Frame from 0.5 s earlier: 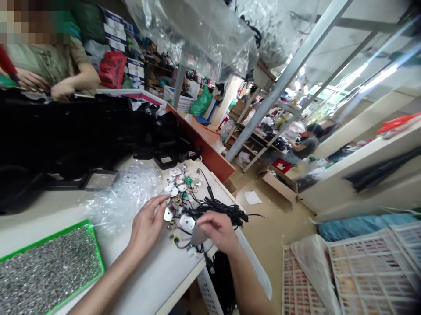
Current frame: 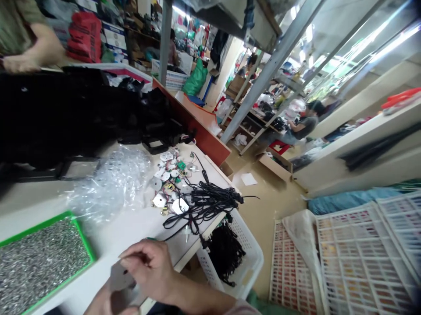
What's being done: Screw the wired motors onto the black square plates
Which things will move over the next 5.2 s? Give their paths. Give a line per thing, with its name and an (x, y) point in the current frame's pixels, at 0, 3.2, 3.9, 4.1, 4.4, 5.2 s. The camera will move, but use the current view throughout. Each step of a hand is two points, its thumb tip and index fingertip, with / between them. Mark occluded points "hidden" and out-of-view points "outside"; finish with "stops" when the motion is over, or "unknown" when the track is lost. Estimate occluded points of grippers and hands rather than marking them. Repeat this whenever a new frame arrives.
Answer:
wired motor with disc, green circuit board and black cord: (124, 278) (133, 264) (119, 266) stops
right hand: (118, 266)/(114, 263) (196, 214)/(191, 213) (106, 195)/(99, 187) (114, 190)/(103, 184) (127, 170)/(122, 162) (128, 192)/(136, 187)

